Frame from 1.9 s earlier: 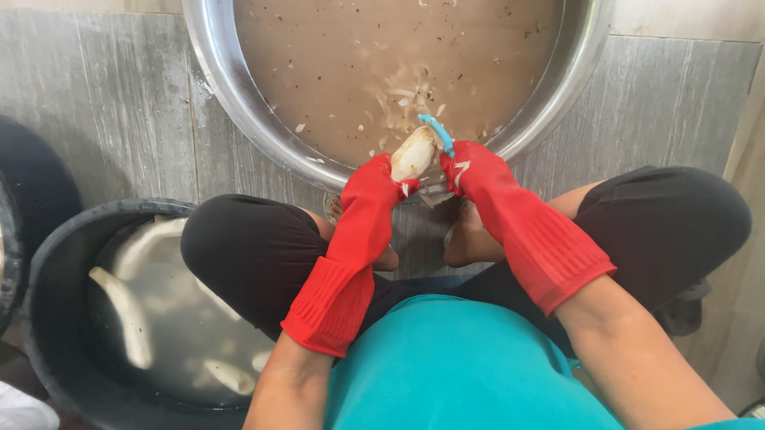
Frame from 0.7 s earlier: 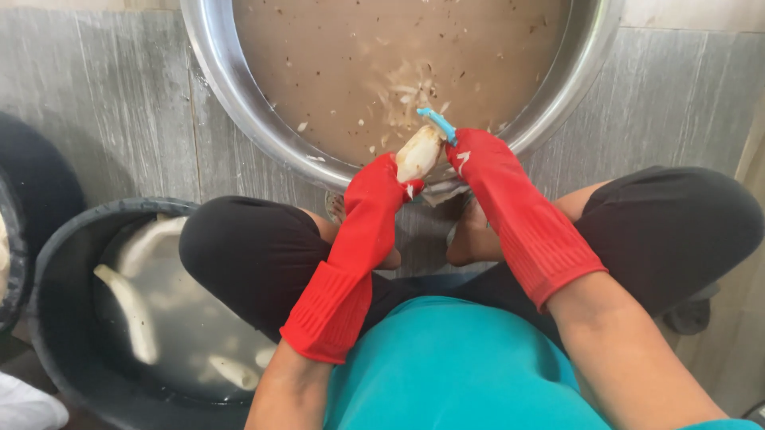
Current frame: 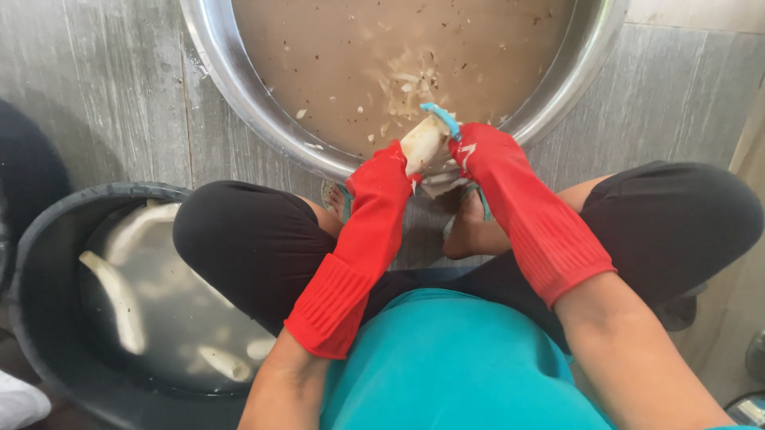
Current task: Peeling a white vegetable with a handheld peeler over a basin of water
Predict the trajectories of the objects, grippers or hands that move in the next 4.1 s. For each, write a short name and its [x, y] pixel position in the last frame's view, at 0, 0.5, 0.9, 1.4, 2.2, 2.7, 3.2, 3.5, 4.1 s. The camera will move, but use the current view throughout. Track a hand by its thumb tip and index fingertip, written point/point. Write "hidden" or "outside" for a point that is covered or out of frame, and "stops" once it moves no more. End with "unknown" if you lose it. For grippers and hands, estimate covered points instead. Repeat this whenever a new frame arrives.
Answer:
white root vegetable: [421, 146] [424, 141] [429, 136] [423, 151] [421, 121] [375, 48] [412, 101] [410, 113] [411, 120]
blue handheld peeler: [446, 121] [413, 151] [417, 141] [452, 111] [469, 86] [432, 70] [439, 78] [449, 68] [444, 80]
left hand: [410, 184]/[397, 156] [399, 186]/[397, 162] [407, 169]/[411, 156] [413, 186]/[396, 147] [409, 148]/[395, 111] [372, 34]/[360, 6] [391, 76]/[416, 77] [389, 88]/[417, 96] [385, 101]/[415, 103]
right hand: [447, 151]/[455, 159] [431, 175]/[433, 174] [424, 176]/[431, 186] [430, 113]/[433, 117] [446, 91]/[452, 101] [410, 89]/[415, 96] [449, 107]/[450, 101] [448, 121]/[450, 111] [454, 116]/[452, 110]

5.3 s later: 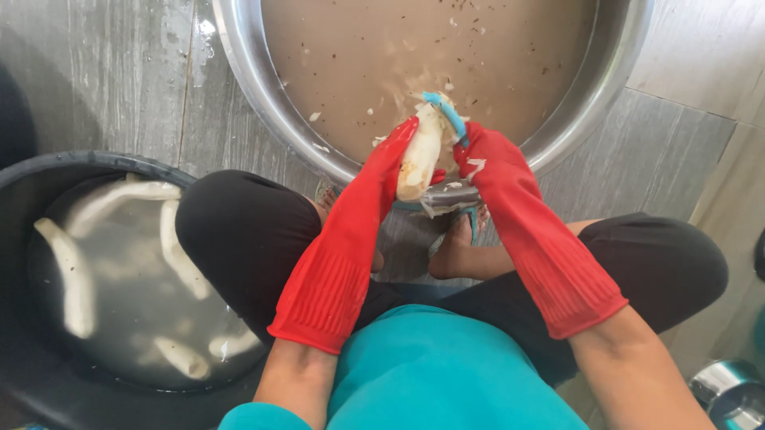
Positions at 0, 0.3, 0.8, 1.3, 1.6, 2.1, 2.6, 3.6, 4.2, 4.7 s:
white root vegetable: [422, 149] [424, 148] [423, 138] [424, 139] [429, 146] [429, 151] [427, 151] [419, 145] [438, 148] [436, 139]
blue handheld peeler: [452, 118] [477, 100] [440, 127] [446, 119] [480, 109] [449, 123] [467, 106] [446, 139] [488, 105] [487, 105]
left hand: [407, 122]/[419, 126] [411, 125]/[424, 122] [435, 130]/[413, 113] [438, 139]/[409, 110] [442, 145]/[417, 115] [430, 129]/[432, 134] [425, 132]/[442, 141] [410, 122]/[434, 135] [443, 145]/[434, 131] [449, 140]/[438, 133]
right hand: [458, 152]/[454, 144] [465, 137]/[472, 144] [446, 155]/[451, 152] [451, 157]/[451, 161] [474, 141]/[470, 150] [456, 146]/[457, 144] [468, 147]/[466, 142] [445, 162]/[446, 168] [476, 139]/[475, 146] [477, 132]/[472, 149]

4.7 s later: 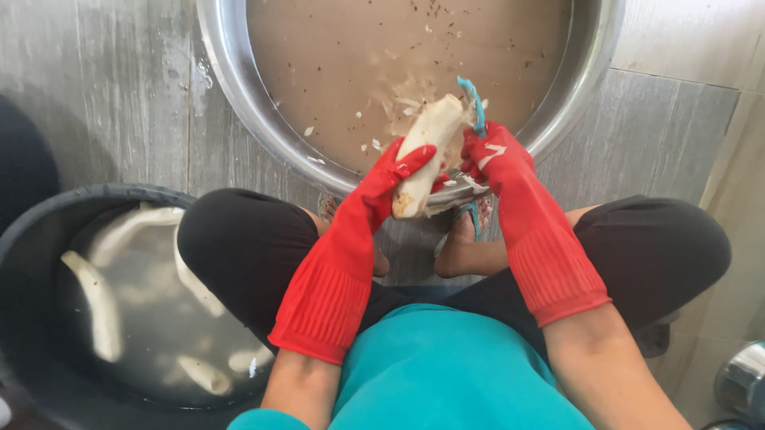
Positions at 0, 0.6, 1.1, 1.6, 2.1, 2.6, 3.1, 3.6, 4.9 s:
white root vegetable: [427, 146] [428, 147] [417, 142] [427, 144] [447, 143] [440, 120] [387, 137] [402, 143] [406, 156]
blue handheld peeler: [476, 106] [474, 119] [457, 122] [464, 117] [466, 128] [483, 102] [442, 114] [437, 112] [421, 145]
left hand: [438, 146]/[429, 139] [442, 159]/[420, 124] [428, 164]/[417, 130] [431, 170]/[421, 132] [432, 159]/[431, 132] [432, 151]/[422, 120] [408, 132]/[379, 121] [430, 139]/[406, 122] [387, 119]/[408, 136]
right hand: [468, 134]/[465, 151] [468, 141]/[469, 157] [450, 153]/[450, 166] [467, 151]/[471, 162] [473, 159]/[483, 159] [473, 135]/[481, 143] [437, 130]/[444, 119] [434, 135]/[441, 136] [428, 173]/[425, 165]

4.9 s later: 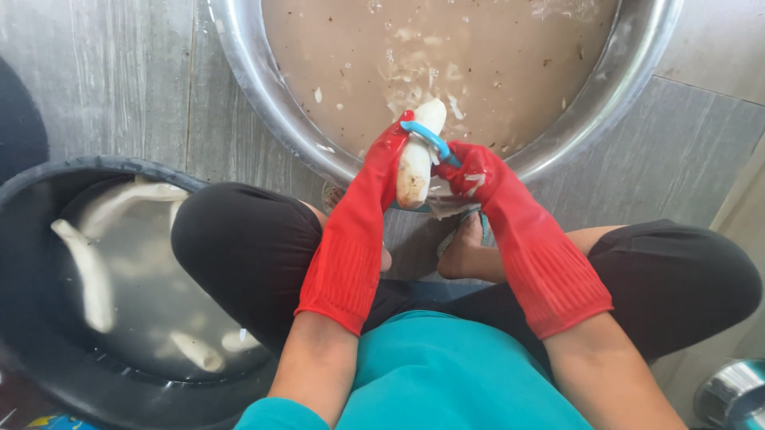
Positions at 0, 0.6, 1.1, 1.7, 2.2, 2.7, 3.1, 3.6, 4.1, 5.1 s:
white root vegetable: [418, 153] [408, 100] [462, 164] [430, 153] [428, 149] [430, 156] [427, 150] [433, 150] [433, 152] [419, 149]
blue handheld peeler: [434, 141] [474, 116] [510, 67] [462, 115] [444, 145] [470, 125] [454, 129] [468, 120] [468, 120] [451, 133]
left hand: [401, 112]/[422, 132] [421, 96]/[387, 76] [442, 176]/[454, 158] [469, 160]/[451, 125] [458, 162]/[417, 132] [450, 179]/[426, 139] [456, 153]/[434, 144] [459, 165]/[442, 116] [456, 163]/[439, 115] [451, 151]/[433, 115]
right hand: [439, 171]/[437, 163] [456, 116]/[441, 113] [489, 105]/[482, 112] [468, 150]/[470, 146] [452, 165]/[457, 172] [464, 152]/[465, 164] [452, 158]/[456, 168] [461, 148]/[463, 155] [467, 142]/[472, 150] [458, 151]/[462, 154]

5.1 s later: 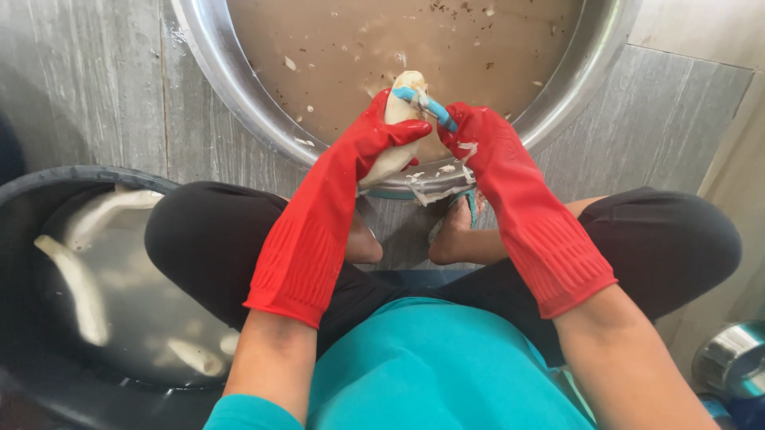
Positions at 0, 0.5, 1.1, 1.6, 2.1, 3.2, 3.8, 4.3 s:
white root vegetable: [400, 124] [409, 127] [416, 110] [430, 127] [426, 124] [417, 124] [417, 119] [431, 141]
blue handheld peeler: [433, 107] [445, 101] [447, 88] [471, 74] [469, 79] [444, 116] [454, 98] [485, 83]
left hand: [431, 122]/[413, 89] [425, 133]/[437, 100] [433, 130]/[418, 94] [458, 164]/[436, 123] [446, 145]/[438, 130] [456, 139]/[437, 122] [429, 150]/[421, 137] [445, 142]/[435, 113]
right hand: [440, 126]/[446, 128] [445, 130]/[451, 132] [449, 119]/[452, 128] [449, 75]/[435, 80] [466, 108]/[475, 112] [453, 141]/[455, 146] [458, 119]/[465, 129] [456, 74]/[434, 76]

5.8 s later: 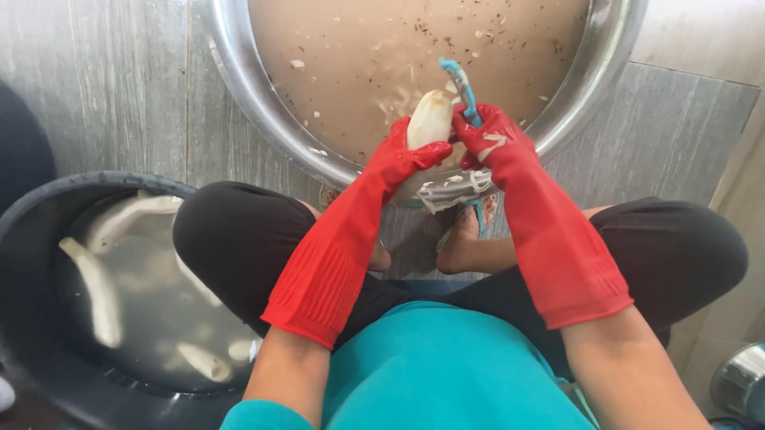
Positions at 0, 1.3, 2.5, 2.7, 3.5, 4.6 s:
blue handheld peeler: [465, 93] [467, 98] [454, 128] [449, 130] [465, 119] [466, 109]
left hand: [457, 141]/[426, 115] [426, 149]/[417, 118] [430, 162]/[424, 131] [429, 163]/[421, 131] [427, 165]/[425, 133] [448, 155]/[435, 122]
right hand: [451, 116]/[454, 123] [470, 134]/[472, 145] [459, 160]/[463, 181] [453, 166]/[456, 181] [481, 159]/[481, 153] [466, 137]/[468, 146]

